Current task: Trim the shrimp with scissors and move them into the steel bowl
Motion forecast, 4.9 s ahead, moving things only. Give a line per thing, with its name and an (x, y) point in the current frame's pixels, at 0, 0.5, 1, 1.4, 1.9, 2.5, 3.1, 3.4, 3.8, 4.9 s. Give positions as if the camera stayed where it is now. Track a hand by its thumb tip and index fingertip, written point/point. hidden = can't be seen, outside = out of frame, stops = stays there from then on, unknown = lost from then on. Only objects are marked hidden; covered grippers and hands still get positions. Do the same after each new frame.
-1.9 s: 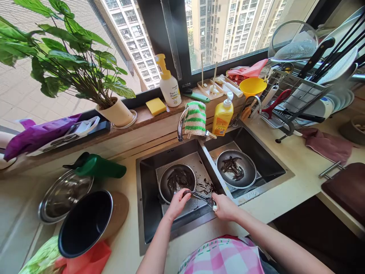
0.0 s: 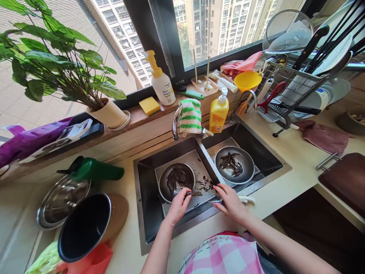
right hand: (215, 203)/(213, 188) (197, 192)/(196, 193) (197, 194)/(193, 194) (197, 196)/(196, 197) (202, 185)/(202, 188) (193, 198)/(191, 192) (195, 196)/(192, 192) (195, 195)/(193, 193) (195, 194)/(193, 192) (195, 191)/(195, 194)

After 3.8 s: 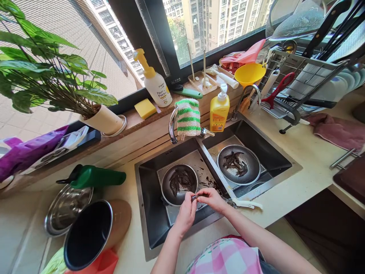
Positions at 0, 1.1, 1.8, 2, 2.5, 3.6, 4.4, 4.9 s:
dark raw shrimp: (196, 197) (195, 195) (194, 194) (194, 194) (194, 193) (193, 195) (186, 197) (192, 193)
left hand: (195, 200)/(197, 198) (195, 198)/(195, 197) (196, 196)/(196, 195) (196, 196)/(196, 195) (195, 196)/(196, 195) (189, 197)/(191, 194) (181, 200)/(183, 195) (188, 199)/(190, 195)
right hand: (197, 199)/(195, 197) (197, 197)/(197, 200) (196, 194)/(197, 199) (196, 193)/(196, 197) (198, 191)/(197, 195) (202, 189)/(201, 192) (197, 186)/(196, 185) (195, 194)/(195, 189)

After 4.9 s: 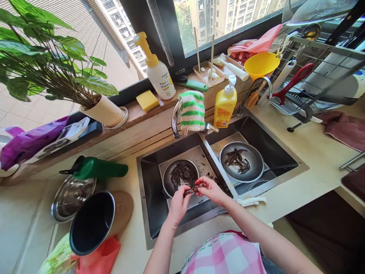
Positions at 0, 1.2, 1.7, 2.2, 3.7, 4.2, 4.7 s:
left hand: (190, 194)/(191, 190) (194, 197)/(196, 197) (192, 196)/(196, 196) stops
right hand: (197, 190)/(197, 185) (199, 194)/(195, 189) (201, 196)/(197, 195) (199, 195)/(199, 196) (196, 197)/(194, 190) (195, 195)/(193, 190) (195, 194)/(195, 193)

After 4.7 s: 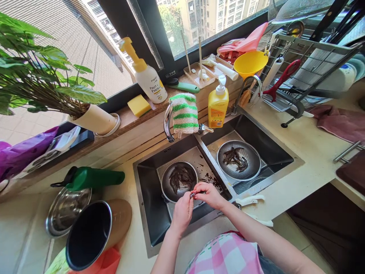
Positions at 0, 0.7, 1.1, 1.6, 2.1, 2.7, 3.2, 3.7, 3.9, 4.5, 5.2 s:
dark raw shrimp: (194, 194) (191, 196) (192, 196) (193, 196) (186, 197) (195, 187) (179, 181) hidden hidden hidden hidden
dark raw shrimp: hidden hidden hidden hidden hidden hidden hidden hidden hidden (178, 187) (186, 199)
left hand: (192, 198)/(195, 197) (192, 199)/(194, 198) (193, 199)/(196, 200) (192, 200)/(194, 196) (181, 201)/(181, 198) (194, 188)/(193, 186) (182, 177)/(183, 174) (185, 185)/(184, 184) (188, 180)/(185, 181) (185, 187)/(185, 186) (186, 193)/(187, 195)
right hand: (193, 198)/(192, 196) (191, 196)/(191, 197) (194, 192)/(192, 195) (196, 189)/(195, 192) (202, 182)/(198, 183) (209, 194)/(205, 192) (206, 187)/(205, 188) (198, 177)/(197, 175) (202, 184)/(201, 181) (215, 188)/(212, 187) (235, 212)/(230, 205)

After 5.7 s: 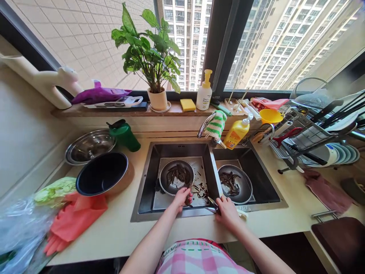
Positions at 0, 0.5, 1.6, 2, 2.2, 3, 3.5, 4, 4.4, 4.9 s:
white-handled kitchen scissors: (222, 210) (200, 197) (202, 184) (200, 186) (200, 188) (201, 197) (205, 200) (204, 200) (203, 199) (206, 199)
dark raw shrimp: (188, 196) (188, 199) (184, 180) (182, 180) (182, 180) (188, 182) (196, 182) (196, 183) (193, 184) (194, 185)
left hand: (192, 187)/(189, 191) (190, 186)/(190, 190) (182, 182)/(184, 178) (185, 183)/(187, 181) (186, 182)/(188, 182) (191, 180)/(190, 182) (200, 180)/(198, 184) (201, 182)/(198, 186) (197, 184)/(194, 188) (197, 185)/(194, 190)
right hand: (221, 214)/(218, 206) (198, 193)/(202, 191) (206, 193)/(202, 179) (208, 192)/(201, 180) (208, 195)/(201, 182) (205, 206)/(199, 193) (206, 209)/(204, 198) (205, 208)/(202, 200) (207, 210)/(205, 199) (211, 207)/(209, 199)

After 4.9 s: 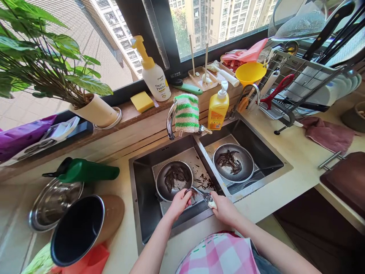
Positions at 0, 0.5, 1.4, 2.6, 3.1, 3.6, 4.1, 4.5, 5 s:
white-handled kitchen scissors: (208, 199) (230, 200) stops
left hand: (192, 191)/(192, 196) (189, 194)/(191, 193) (192, 198)/(194, 198) (193, 194)/(193, 198) (192, 192)/(192, 196) (191, 194)/(193, 197) (189, 193)/(190, 196) (188, 197)/(189, 198) (183, 198)/(185, 197)
right hand: (215, 206)/(211, 198) (234, 208)/(232, 190) (194, 200)/(190, 198) (192, 194)/(191, 194) (192, 191)/(190, 192) (194, 189)/(192, 194) (196, 189)/(195, 192) (199, 188)/(197, 190) (199, 185)/(197, 188)

